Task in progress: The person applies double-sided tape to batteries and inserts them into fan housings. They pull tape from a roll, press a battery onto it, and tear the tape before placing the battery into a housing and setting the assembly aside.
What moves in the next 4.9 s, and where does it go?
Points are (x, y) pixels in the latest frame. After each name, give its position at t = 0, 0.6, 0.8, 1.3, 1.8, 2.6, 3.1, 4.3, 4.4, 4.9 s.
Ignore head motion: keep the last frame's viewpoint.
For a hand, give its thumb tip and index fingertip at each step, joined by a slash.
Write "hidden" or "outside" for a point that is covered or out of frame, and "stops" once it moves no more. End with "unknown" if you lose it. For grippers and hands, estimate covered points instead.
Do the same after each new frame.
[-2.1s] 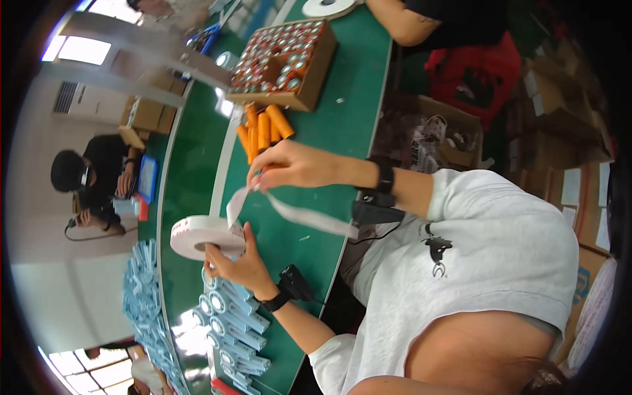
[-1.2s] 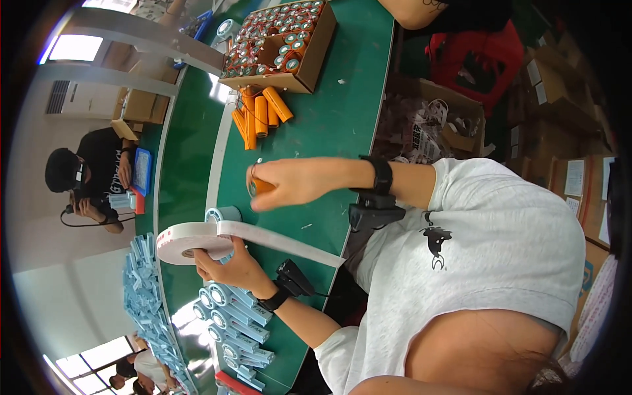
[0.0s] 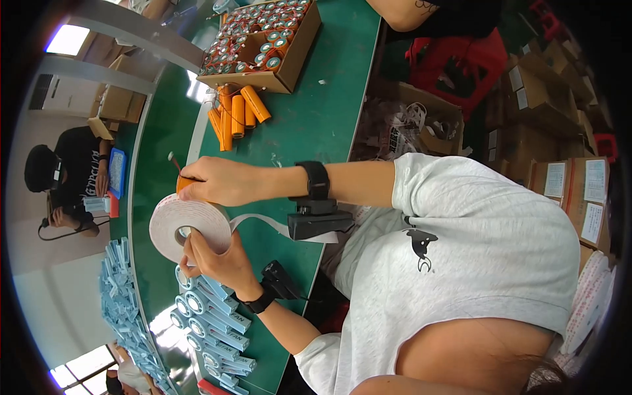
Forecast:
white double-sided tape roll: (190, 229) (256, 179) (250, 183) (250, 183) (250, 183) (250, 183) (250, 183) (250, 183) (250, 183) (224, 186)
orange battery: (187, 185) (240, 8) (241, 57) (281, 150) (239, 205) (253, 239) (262, 261) (175, 147) (195, 88) (195, 88)
light blue fan housing: (201, 227) (201, 227) (199, 221) (251, 236) (253, 238) (249, 267) (246, 295) (171, 152) (206, 116) (206, 116)
left hand: (231, 224)/(199, 227) (280, 196)/(253, 187) (248, 211)/(224, 190) (237, 243)/(205, 225) (249, 230)/(233, 220) (223, 228)/(219, 223) (222, 227)/(216, 221) (171, 187)/(152, 169) (199, 187)/(175, 160) (249, 203)/(210, 190)
right hand: (183, 201)/(193, 198) outside (248, 31)/(223, 35) (277, 175)/(255, 166) (253, 205)/(232, 205) (260, 229)/(249, 232) (247, 231)/(240, 230) (233, 120)/(232, 90) (238, 115)/(235, 89) (253, 183)/(263, 184)

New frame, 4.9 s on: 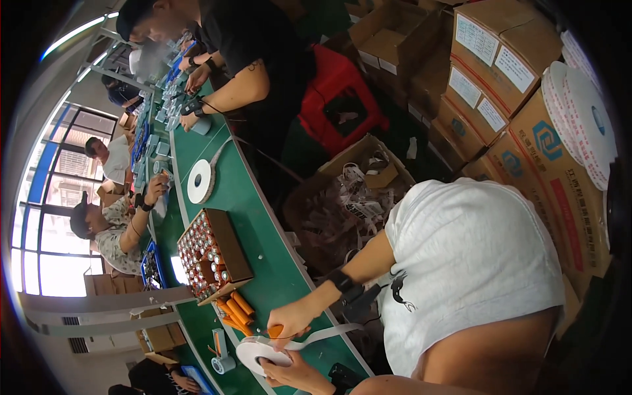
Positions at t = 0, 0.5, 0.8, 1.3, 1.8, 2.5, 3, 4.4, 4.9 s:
white double-sided tape roll: (263, 355) outside (258, 385) (265, 378) (280, 348) (277, 335) stops
orange battery: (278, 331) (275, 318) (247, 329) (226, 370) (177, 282) (254, 303) (280, 392) hidden hidden
light blue fan housing: hidden hidden hidden outside outside (309, 377) (295, 385) stops
left hand: (291, 351)/(261, 361) (272, 383)/outside (284, 373)/(260, 392) (290, 358)/(266, 372) (297, 331)/(279, 340) (307, 386)/(298, 391) (316, 378)/(307, 379) (314, 379)/(286, 380) (313, 381)/(285, 381)
right hand: (277, 343)/(285, 338) (284, 327)/(293, 323) (261, 339)/(259, 335) (242, 372)/(243, 366) (167, 269)/(162, 269) (266, 303)/(252, 302) (306, 379)/(293, 385) (314, 373)/(312, 372) (316, 367)/(312, 371)

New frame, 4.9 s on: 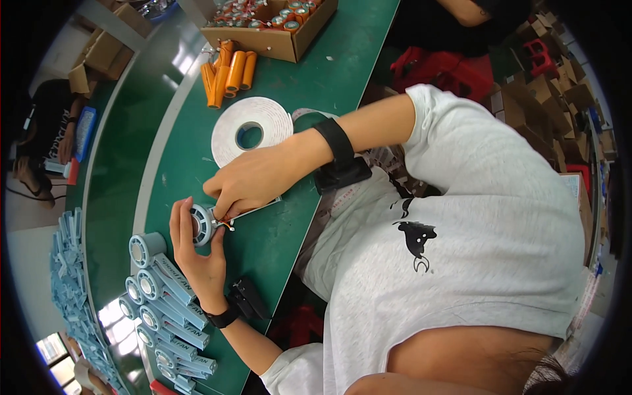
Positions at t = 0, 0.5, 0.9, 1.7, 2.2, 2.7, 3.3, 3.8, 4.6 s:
white double-sided tape roll: (252, 133) (252, 133) (252, 133) (169, 176) (132, 223) (166, 198) (207, 177) (223, 153) (223, 153)
orange battery: hidden (174, 91) (191, 40) (191, 40) (191, 40) (191, 40) (191, 40) hidden hidden
light blue fan housing: (209, 221) (141, 128) (183, 37) stops
orange battery: hidden hidden hidden (289, 125) (286, 154) (197, 139) (216, 58) (257, 96) (225, 210)
light blue fan housing: hidden hidden hidden (167, 256) (167, 256) (167, 256) (167, 256) (162, 259) (216, 233)
left hand: (215, 232)/(188, 202) (122, 172)/(100, 137) (157, 147)/(135, 127) (209, 193)/(167, 185) (173, 215)/(133, 227) (210, 205)/(167, 195) (235, 192)/(200, 180) (137, 270)/(139, 232) (223, 246)/(217, 239)
right hand: (238, 218)/(226, 218) (188, 104)/(182, 89) (226, 91)/(225, 78) (254, 183)/(257, 181) (264, 169)/(245, 163) (178, 157)/(186, 156) (219, 34)/(209, 35) (266, 105)/(236, 92) (242, 228)/(225, 224)

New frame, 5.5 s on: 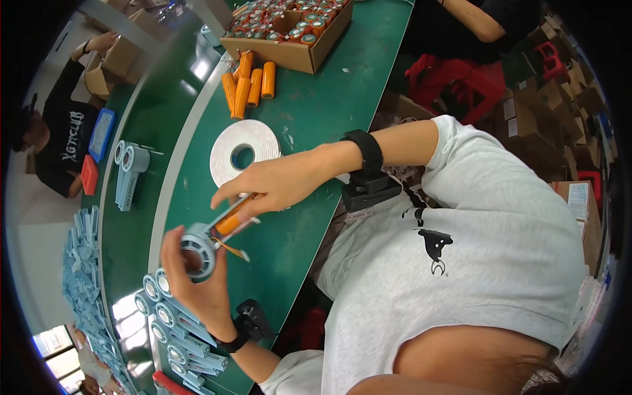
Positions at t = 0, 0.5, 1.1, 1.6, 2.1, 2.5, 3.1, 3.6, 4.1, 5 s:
white double-sided tape roll: (245, 156) (245, 156) (245, 156) (249, 161) (207, 178) (204, 181) (205, 184) (181, 200) (199, 200) (267, 140)
orange battery: (231, 222) (230, 125) (245, 24) (245, 24) (245, 24) (245, 24) hidden hidden hidden hidden
light blue fan housing: (210, 242) (174, 66) (262, 4) (262, 4) (262, 4) (262, 4) hidden hidden hidden hidden
light blue fan housing: (132, 170) (142, 147) (186, 233) (199, 244) stops
light blue fan housing: (121, 160) (130, 137) (163, 215) (170, 213) stops
orange battery: hidden hidden hidden (277, 107) (302, 140) (295, 120) (293, 121) (298, 181) (212, 155) (283, 35)
left hand: (224, 243)/(186, 216) (147, 171)/(121, 162) (201, 246)/(166, 251) (273, 193)/(247, 170) (249, 198)/(210, 185) (245, 196)/(205, 187) (245, 198)/(205, 189) (230, 195)/(184, 196) (241, 199)/(199, 195) (251, 172)/(239, 143)
right hand: (244, 216)/(231, 213) (168, 87)/(175, 89) (256, 107)/(264, 100) (276, 126)/(285, 116) (315, 156)/(302, 146) (293, 170)/(299, 175) (285, 132)/(281, 118) (296, 207)/(294, 201) (210, 176)/(210, 167) (286, 20)/(270, 11)

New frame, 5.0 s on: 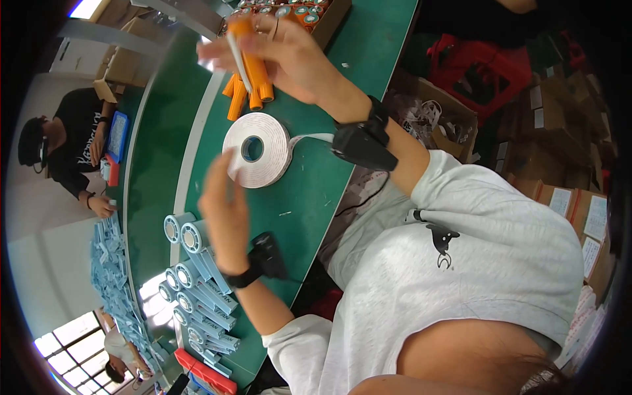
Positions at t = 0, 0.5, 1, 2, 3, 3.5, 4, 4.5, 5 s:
white double-sided tape roll: (256, 149) (256, 149) (256, 149) (256, 149) (256, 149) (256, 149) (261, 138) (183, 180) (164, 235)
light blue fan housing: (201, 247) (257, 209) (291, 232) (296, 255) (195, 227) (150, 163) (178, 99) stops
orange battery: (247, 51) (302, 160) (327, 148) (326, 274) (219, 197) (153, 146) (184, 81) stops
orange battery: hidden (279, 48) (301, 176) stops
left hand: (247, 183)/(232, 157) (238, 215)/(218, 202) (260, 216)/(240, 190) (293, 242)/(287, 237) (189, 211)/(150, 189) (148, 180)/(135, 171) (261, 172)/(249, 142) (209, 192)/(169, 194) (199, 219)/(162, 232)
right hand: (247, 35)/(229, 28) (286, 141)/(255, 152) (304, 172)/(278, 158) (320, 245)/(306, 237) (230, 181)/(209, 173) (316, 141)/(316, 128) (315, 180)/(299, 175) (278, 198)/(277, 203) (236, 105)/(233, 100)

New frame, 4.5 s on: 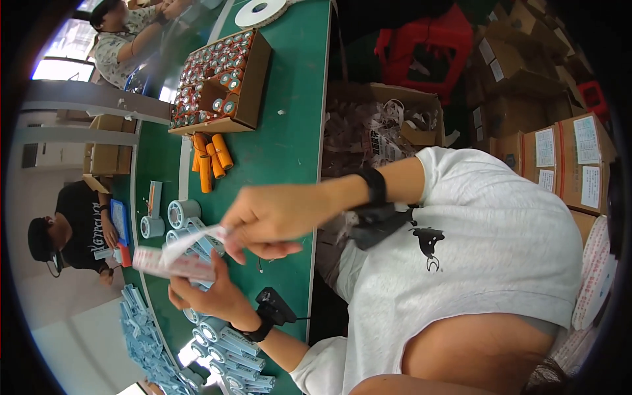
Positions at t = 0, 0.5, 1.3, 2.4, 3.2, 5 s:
white double-sided tape roll: (176, 265) (177, 309) (198, 290) (214, 179) (258, 174) (258, 174)
orange battery: hidden hidden (249, 187) hidden (214, 199) (144, 204)
light blue fan housing: (186, 216) (186, 216) (186, 216) (186, 216) (191, 223) (139, 215)
left hand: (202, 267)/(170, 277) (204, 290)/(177, 307) (234, 274)/(201, 289) (258, 193)/(229, 190) (197, 234)/(188, 216) (143, 232)/(129, 217)
right hand: (241, 263)/(244, 266) (202, 186)/(198, 183) (254, 207)/(250, 193) outside (215, 207)/(193, 205) (199, 176)/(196, 158)

